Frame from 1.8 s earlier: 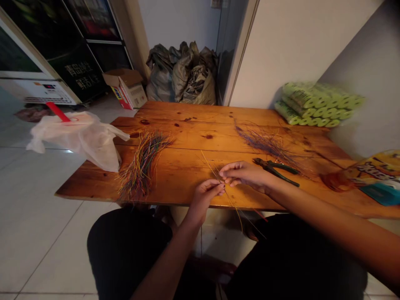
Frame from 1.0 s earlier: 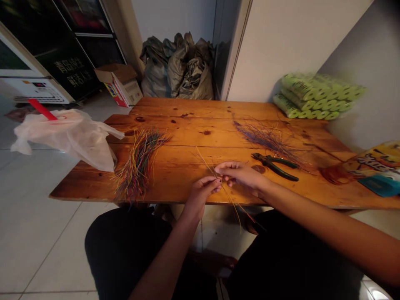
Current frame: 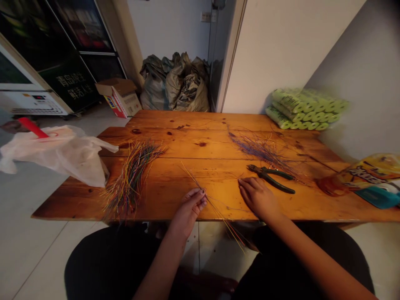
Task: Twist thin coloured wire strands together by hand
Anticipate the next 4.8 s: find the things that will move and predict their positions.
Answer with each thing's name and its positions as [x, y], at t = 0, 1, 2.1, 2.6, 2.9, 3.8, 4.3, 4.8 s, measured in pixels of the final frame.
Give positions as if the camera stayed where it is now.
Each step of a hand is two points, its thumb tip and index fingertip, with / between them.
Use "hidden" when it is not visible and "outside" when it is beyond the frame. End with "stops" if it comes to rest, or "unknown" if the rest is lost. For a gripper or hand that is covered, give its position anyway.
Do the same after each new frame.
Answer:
small bunch of yellow and dark coloured wires: [206, 197] [207, 198] [207, 199] [207, 199] [207, 197] [218, 200] [217, 197] [216, 197]
left hand: [204, 192]/[202, 191] [204, 191]/[201, 191] [204, 192]/[200, 191] [204, 192]/[200, 191] [204, 192]/[201, 190] [220, 199]/[219, 203] [217, 196]/[217, 199] [217, 197]/[217, 200]
right hand: [241, 188]/[237, 181] [239, 223]/[230, 213] [242, 223]/[236, 219] [240, 223]/[235, 219] [243, 207]/[241, 207] [223, 196]/[221, 199] [220, 200]/[220, 198] [221, 201]/[217, 199]

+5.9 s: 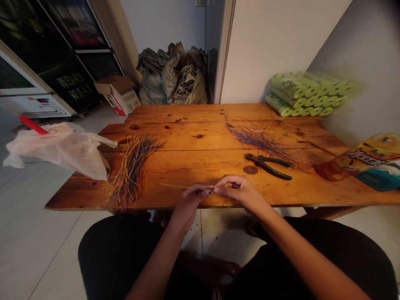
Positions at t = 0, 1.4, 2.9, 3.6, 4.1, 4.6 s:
left hand: [210, 191]/[209, 187] [212, 191]/[215, 196] [208, 190]/[210, 190] [210, 189]/[211, 189] [210, 190]/[212, 190] [211, 194]/[211, 193]

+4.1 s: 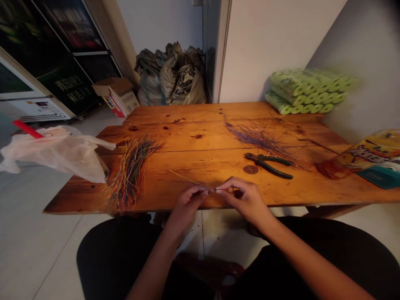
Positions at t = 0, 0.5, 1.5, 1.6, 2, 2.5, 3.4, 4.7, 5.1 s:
small bunch of yellow and dark coloured wires: [211, 190] [213, 196] [211, 192] [212, 192] [213, 195] [218, 200] stops
left hand: [209, 191]/[212, 191] [210, 196]/[210, 195] [208, 191]/[208, 194] [209, 191]/[207, 195] [212, 193]/[209, 196] [216, 199]/[217, 201] [217, 200]/[219, 206] [215, 200]/[214, 206] [217, 199]/[214, 204]
right hand: [219, 190]/[218, 193] [216, 197]/[216, 199] [223, 188]/[215, 195] [222, 187]/[217, 197] [217, 199]/[218, 198] [221, 201]/[221, 201] [224, 201]/[223, 205] [223, 200]/[222, 179] [230, 207]/[236, 194]

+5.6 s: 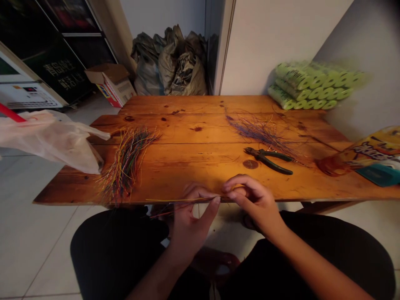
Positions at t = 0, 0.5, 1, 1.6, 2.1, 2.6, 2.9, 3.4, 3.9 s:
small bunch of yellow and dark coloured wires: [219, 197] [224, 201] [220, 199] [215, 195] [217, 196] [220, 196] [221, 198] [208, 179] [225, 182]
left hand: [216, 198]/[217, 204] [221, 205]/[221, 211] [215, 203]/[218, 204] [213, 194]/[213, 199] unknown
right hand: [228, 195]/[225, 189] [226, 197]/[226, 200] [228, 199]/[226, 183] [232, 196]/[228, 183] [233, 199]/[220, 198] [229, 198]/[223, 193] [227, 202]/[224, 197] [230, 190]/[222, 192] [230, 191]/[220, 199]

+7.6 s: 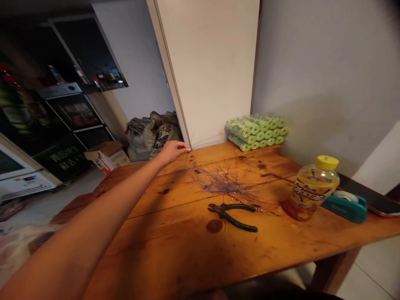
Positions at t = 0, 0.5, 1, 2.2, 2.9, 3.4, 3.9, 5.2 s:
tuft of thin purple and copper wire strands: [191, 150] [171, 134] [153, 159] [153, 251] [132, 259] [154, 254] [152, 256] [165, 258]
left hand: [190, 150]/[190, 152] [171, 129]/[172, 132] [154, 153]/[156, 152] [149, 251]/[149, 249] [125, 260]/[127, 255] [149, 255]/[152, 252] [149, 261]/[150, 257] [164, 254]/[166, 257]

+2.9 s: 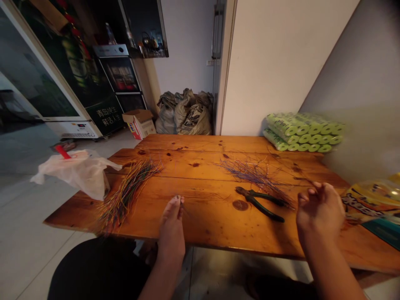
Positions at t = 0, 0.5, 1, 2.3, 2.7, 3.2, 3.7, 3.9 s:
tuft of thin purple and copper wire strands: [182, 203] [200, 205] [201, 205] [208, 211] [224, 224] [228, 231] [213, 223] [216, 224]
left hand: [179, 201]/[178, 199] [199, 204]/[197, 204] [197, 208]/[196, 206] [208, 208]/[207, 211] [225, 221]/[223, 227] [230, 227]/[229, 235] [213, 219]/[212, 222] [214, 220]/[214, 225]
right hand: [320, 186]/[325, 186] [215, 203]/[207, 200] [254, 186]/[247, 185] [312, 175]/[303, 175] [241, 188]/[235, 183] [303, 174]/[307, 184] [309, 175]/[302, 186] [235, 196]/[234, 192]

